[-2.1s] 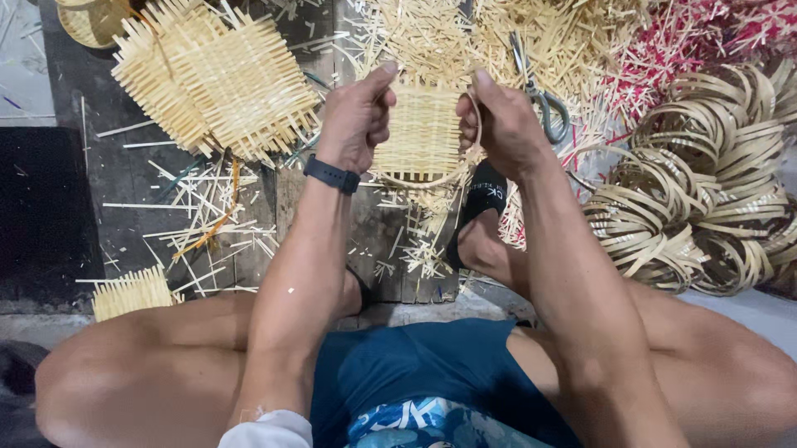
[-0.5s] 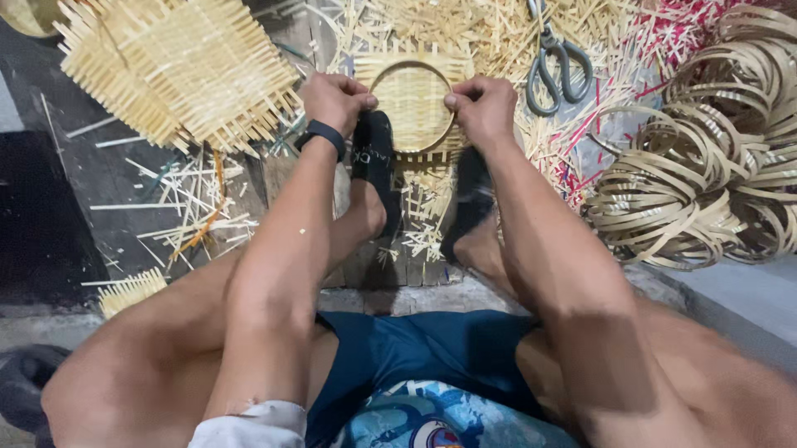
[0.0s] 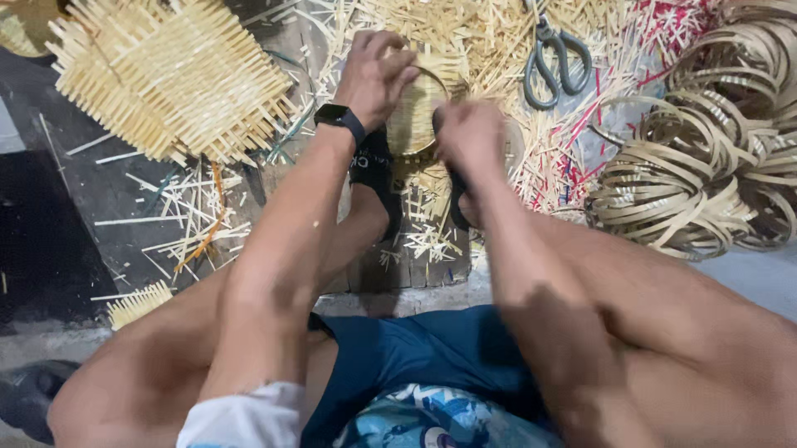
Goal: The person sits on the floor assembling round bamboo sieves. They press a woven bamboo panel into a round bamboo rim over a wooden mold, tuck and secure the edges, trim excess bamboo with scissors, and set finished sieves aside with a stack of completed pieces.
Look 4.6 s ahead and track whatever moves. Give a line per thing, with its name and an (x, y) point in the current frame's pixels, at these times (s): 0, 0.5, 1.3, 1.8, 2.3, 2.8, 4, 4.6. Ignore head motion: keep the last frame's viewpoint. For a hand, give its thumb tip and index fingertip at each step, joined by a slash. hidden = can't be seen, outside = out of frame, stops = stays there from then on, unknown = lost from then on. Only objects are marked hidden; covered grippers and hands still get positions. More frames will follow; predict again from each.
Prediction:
round bamboo rim: (408, 112) (412, 105) (426, 85) (403, 122) (403, 129) (400, 126) (231, 77) (176, 66)
woven bamboo panel: (415, 109) (418, 105) (431, 84) (404, 120) (404, 127) (401, 124) (230, 83) (171, 81)
round wooden mold: hidden hidden (419, 79) (406, 126) (407, 133) (405, 129) (221, 91) (159, 70)
large metal scissors: (549, 41) (549, 41) (549, 41) (540, 33) (564, 138) outside (609, 178) hidden
pile of bamboo scraps: (492, 35) (492, 35) (492, 35) (492, 35) outside outside outside outside
left hand: (416, 70)/(415, 56) (411, 55)/(407, 61) (413, 99)/(410, 85) (423, 146)/(397, 104) (423, 154)/(408, 102) (425, 145)/(384, 97) (262, 72)/(145, 66) (204, 36)/(57, 40)
right hand: (444, 116)/(443, 127) (405, 156)/(412, 176) unknown

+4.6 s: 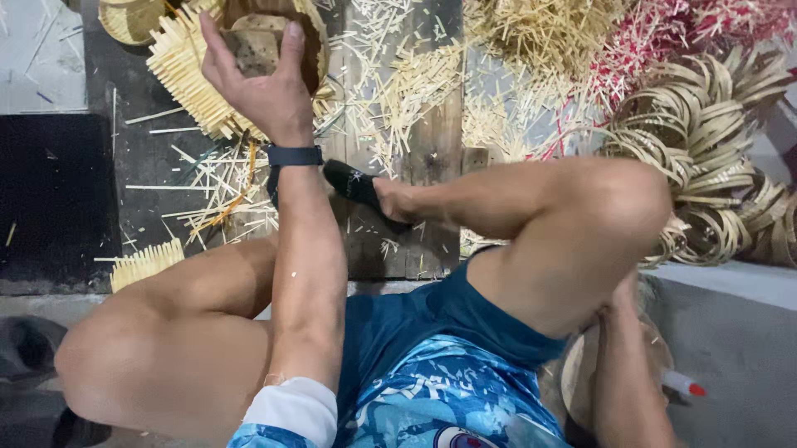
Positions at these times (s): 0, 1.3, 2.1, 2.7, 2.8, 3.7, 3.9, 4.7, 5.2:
round bamboo rim: (271, 47) (427, 128) (423, 129) (419, 130) (419, 127) (423, 130) (415, 134) (418, 133) (421, 137)
woven bamboo panel: (274, 47) (427, 128) (423, 129) (419, 130) (419, 127) (423, 130) (415, 134) (418, 133) (421, 137)
round wooden mold: (259, 47) (426, 131) (425, 130) (420, 129) (419, 127) (424, 132) (418, 135) stops
large metal scissors: hidden (502, 131) (490, 118) (477, 118) (480, 117) (480, 117) (479, 121) (475, 119) (499, 109)
left hand: (297, 31)/(203, 14) (443, 147)/(438, 106) (429, 141)/(420, 101) (428, 144)/(437, 101) (438, 145)/(437, 104) (435, 146)/(435, 100) (426, 150)/(434, 104) (430, 149)/(441, 132) (424, 126)/(425, 108)
right hand: (596, 247)/(587, 242) (493, 158)/(513, 149) (493, 145)/(515, 134) (489, 142)/(504, 137) (490, 139)/(508, 131) (487, 144)/(509, 132) (497, 142)/(508, 137) (492, 142)/(506, 140) (500, 141)/(516, 134)

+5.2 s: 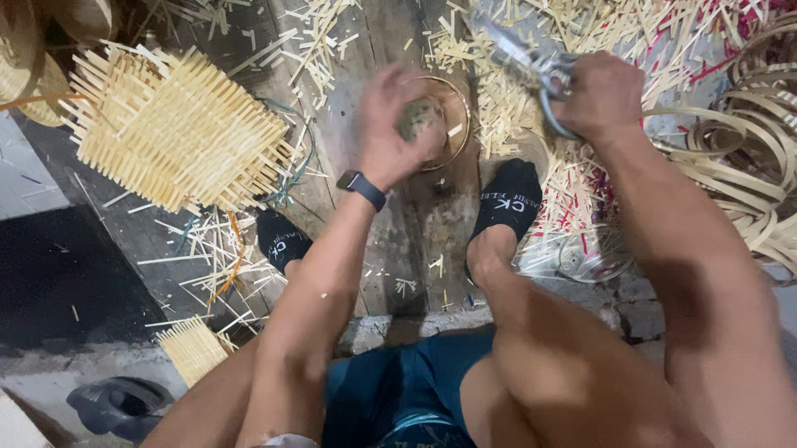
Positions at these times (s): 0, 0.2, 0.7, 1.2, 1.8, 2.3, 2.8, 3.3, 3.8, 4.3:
round bamboo rim: (427, 122) (426, 123) (443, 131) (435, 128) (436, 120) outside hidden hidden hidden hidden
woven bamboo panel: (427, 122) (426, 123) (443, 131) (435, 128) (436, 120) outside hidden hidden hidden hidden
round wooden mold: (425, 122) (424, 126) (441, 136) (434, 129) (449, 127) (473, 121) (407, 115) (410, 116) (409, 120) hidden
large metal scissors: (538, 65) (576, 46) (568, 36) stops
woven bamboo panel: (202, 136) (202, 136) (202, 136) (202, 136) (202, 136) (202, 136) (202, 136) (200, 113) (223, 85) (414, 129)
left hand: (423, 124)/(420, 95) (392, 87)/(393, 84) (432, 86)/(429, 80) (407, 142)/(416, 138) (417, 104)/(420, 91) outside (392, 89)/(380, 75) (199, 131)/(161, 135) (162, 99)/(161, 107) (381, 141)/(353, 124)
right hand: (547, 95)/(574, 78) (573, 92)/(612, 58) (474, 106)/(479, 111) (466, 132)/(472, 142) (455, 136)/(459, 123) (505, 119)/(485, 99) (439, 106)/(432, 91) (450, 113)/(449, 119) (466, 99)/(461, 105) (456, 127)/(466, 118)

